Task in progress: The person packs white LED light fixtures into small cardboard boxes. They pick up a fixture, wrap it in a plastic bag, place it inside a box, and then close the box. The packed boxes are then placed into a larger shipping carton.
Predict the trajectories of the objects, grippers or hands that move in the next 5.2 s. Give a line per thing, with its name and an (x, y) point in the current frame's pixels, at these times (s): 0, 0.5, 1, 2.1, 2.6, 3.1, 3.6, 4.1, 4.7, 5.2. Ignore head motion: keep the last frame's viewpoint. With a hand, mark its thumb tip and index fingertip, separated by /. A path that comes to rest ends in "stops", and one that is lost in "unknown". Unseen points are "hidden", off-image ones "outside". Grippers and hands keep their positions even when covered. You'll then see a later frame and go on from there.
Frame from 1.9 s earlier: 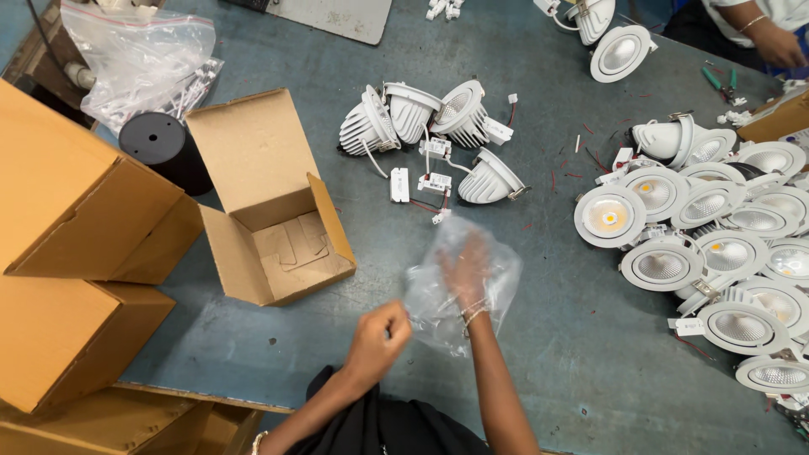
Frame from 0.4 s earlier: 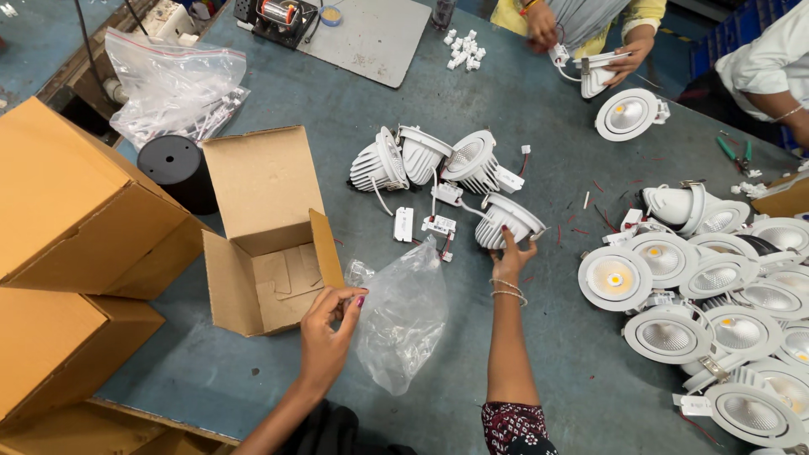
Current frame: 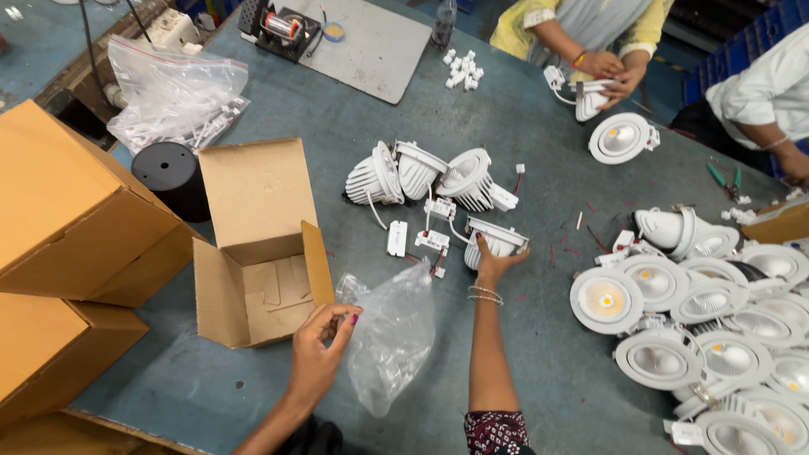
small cardboard box: (263, 276) (263, 276) (263, 276) (263, 276) (263, 276) (263, 276) (263, 276) (352, 287) (358, 319) (371, 315)
clear plastic bag: (392, 331) (393, 328) (410, 331) (415, 390) (385, 371) (378, 364) (396, 371) (382, 395) (417, 328) (441, 336)
white LED light fixture: (494, 245) (512, 255) outside (426, 392) (390, 373) (378, 364) (393, 374) (372, 396) (408, 336) (432, 347)
left hand: (351, 320)/(357, 313) (346, 312)/(352, 307) (401, 303)/(406, 291) (425, 452)/(440, 446) (379, 305)/(385, 311) (420, 386)/(419, 386) (235, 311)/(187, 291) (304, 308)/(304, 302) (302, 345)/(305, 339) (357, 369)/(349, 342)
right hand: (479, 233)/(533, 243) (524, 264)/(521, 249) (582, 452)/(557, 386) (448, 400)/(419, 393) (442, 394)/(481, 364) (376, 363)/(391, 336) (427, 335)/(424, 333) (446, 397)/(435, 387) (482, 338)/(468, 331) (519, 343)/(503, 334)

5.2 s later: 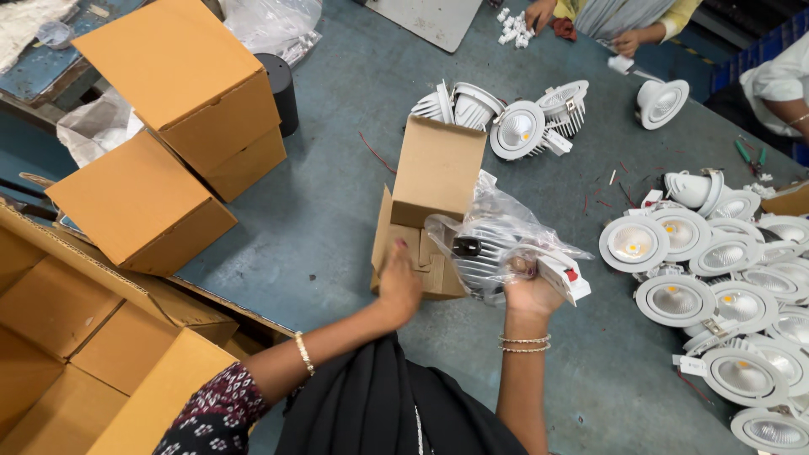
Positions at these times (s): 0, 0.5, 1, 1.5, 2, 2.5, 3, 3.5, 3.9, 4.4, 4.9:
small cardboard box: (426, 234) (422, 233) (428, 237) (433, 234) (430, 231) (430, 231) (429, 233) (434, 232) (431, 231) (433, 234) (433, 254)
clear plastic bag: (496, 246) (448, 235) (444, 246) (447, 256) (428, 242) (430, 250) (424, 250) (430, 249) (428, 252) (431, 257) hidden
white LED light fixture: (487, 255) (435, 243) (433, 252) (437, 258) (428, 249) (430, 255) (427, 255) (430, 254) (430, 254) (431, 260) hidden
left hand: (411, 279)/(403, 257) (450, 325)/(462, 292) (386, 234)/(373, 242) (406, 237)/(405, 249) (429, 274)/(421, 253) (413, 260)/(411, 245) (413, 265)/(409, 254) (422, 274)/(418, 247) (412, 284)/(404, 276) (420, 258)/(393, 217) (430, 294)/(435, 260)
right hand: (566, 253)/(553, 245) (506, 236)/(499, 238) (489, 252)/(483, 253) (487, 237)/(491, 235) (444, 269)/(453, 237) (444, 265)/(455, 244) (451, 257)/(457, 259) (441, 280)/(435, 265) (415, 294)/(411, 282) (472, 242)/(482, 217) (472, 252)/(476, 222)

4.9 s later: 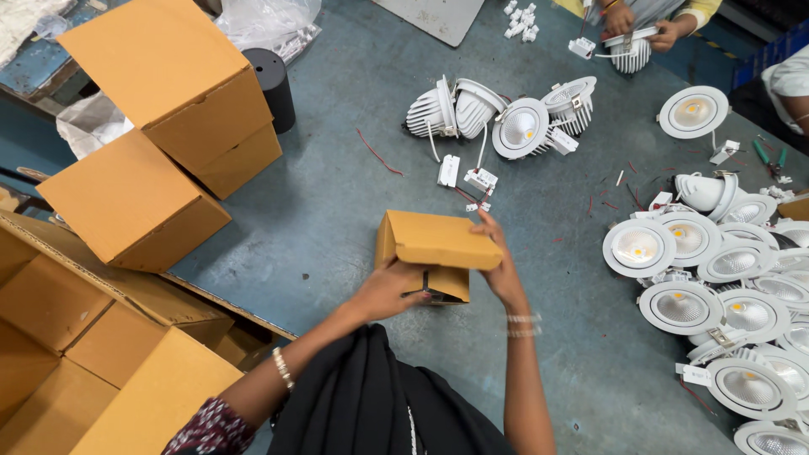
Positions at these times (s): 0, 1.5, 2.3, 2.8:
small cardboard box: (427, 255) (423, 253) outside (35, 125)
left hand: (424, 296)/(430, 261) (382, 262)/(375, 237) outside outside
right hand: (468, 254)/(473, 223) (463, 261)/(450, 254) (162, 308)/(160, 271) (129, 322)/(72, 280)

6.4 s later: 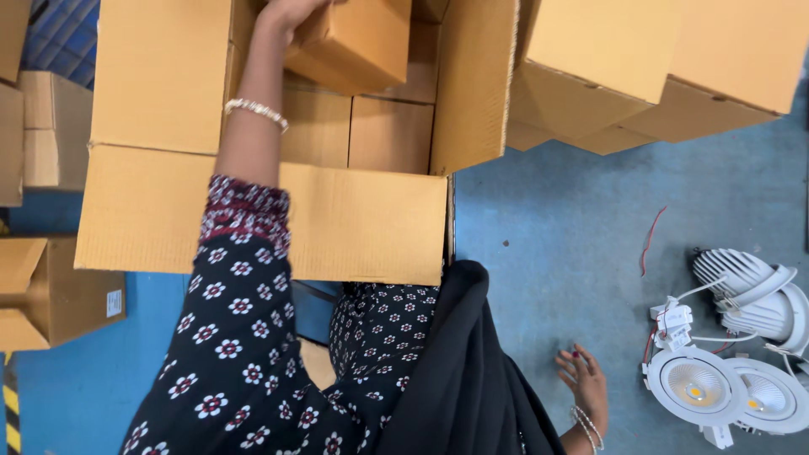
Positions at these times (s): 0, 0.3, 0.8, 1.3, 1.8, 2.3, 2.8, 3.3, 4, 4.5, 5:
small cardboard box: (354, 44) (307, 5) (671, 328) (672, 374) (592, 379) (589, 389) (582, 383) (591, 393) (595, 395) (608, 242) (618, 210)
clear plastic bag: hidden hidden hidden hidden hidden hidden hidden (568, 380) (573, 369) (645, 406) (563, 417)
left hand: (338, 8)/outside (241, 22)/outside (539, 308)/(551, 207) (593, 346)/(586, 345) (568, 354)/(543, 333) (551, 348)/(572, 311) (542, 340)/(572, 312) (545, 339)/(598, 321) (590, 332)/(571, 316) (582, 201)/(570, 190) (607, 399)/(613, 390)
right hand: (576, 354)/(575, 343) (580, 352)/(581, 338) (592, 436)/(625, 379) (556, 412)/(564, 420) (599, 406)/(612, 406) (548, 363)/(598, 382) (535, 351)/(603, 370) outside (561, 375)/(594, 392) outside outside

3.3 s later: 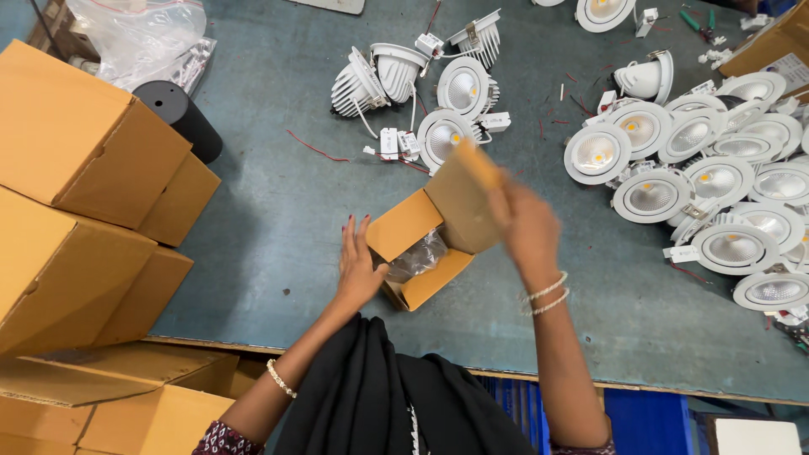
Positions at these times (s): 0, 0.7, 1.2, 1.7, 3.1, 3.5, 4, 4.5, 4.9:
small cardboard box: (423, 246) (431, 239) (287, 208) (256, 196) stops
clear plastic bag: (420, 255) (411, 249) (417, 224) (429, 289) (398, 227) (391, 193) (374, 160) (398, 189) (387, 200)
white LED light fixture: (444, 138) (444, 138) (444, 138) (444, 138) (444, 138) (444, 138) (447, 178) (428, 243) (431, 234)
left hand: (383, 268)/(368, 221) (372, 236)/(360, 244) (234, 232)/(227, 236) (406, 257)/(407, 242) (405, 255)/(405, 252) (343, 195)/(353, 221) (333, 178)/(332, 204) (345, 187)/(342, 214) (341, 193)/(336, 225)
right hand: (491, 210)/(504, 190) (419, 257)/(436, 231) (480, 249)/(479, 227) (491, 270)/(485, 265) (416, 242)/(426, 214) (487, 140)/(482, 126) (450, 188)/(464, 181) (438, 276)/(457, 224) (433, 255)/(445, 220)

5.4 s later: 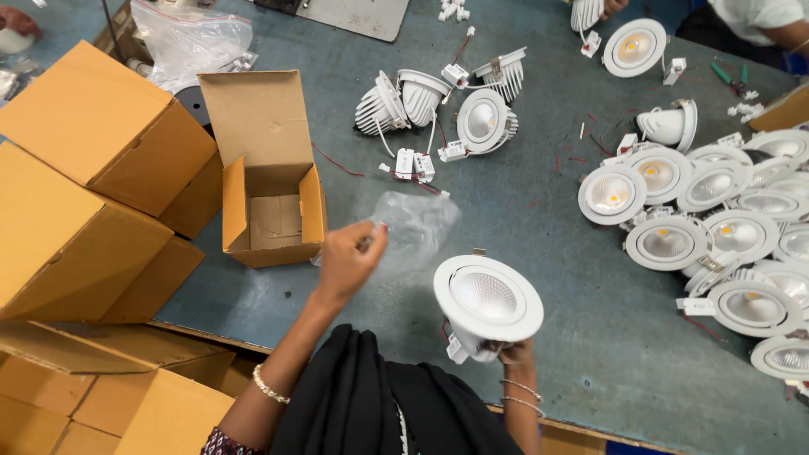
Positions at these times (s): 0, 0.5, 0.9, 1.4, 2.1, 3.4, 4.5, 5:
small cardboard box: (272, 200) (272, 200) (272, 200) (272, 200) (272, 200) (280, 202) (389, 228) (389, 220)
clear plastic bag: (407, 230) (400, 259) (410, 280) (425, 272) (408, 265) (413, 252) (529, 223) (579, 250)
white LED light fixture: (488, 303) (424, 317) (407, 286) (426, 288) (405, 272) (403, 263) (497, 237) (537, 260)
left hand: (384, 229)/(373, 246) (434, 326)/(449, 310) (470, 354)/(479, 342) (433, 270)/(444, 270) (406, 224)/(410, 228) (337, 215)/(307, 229) (403, 284)/(427, 247) (409, 288)/(432, 266)
right hand: (512, 320)/(493, 303) (450, 319)/(431, 316) (434, 312)/(436, 285) (448, 283)/(424, 288) (434, 286)/(447, 268) (447, 247)/(443, 266) (613, 252)/(597, 218) (669, 293)/(655, 255)

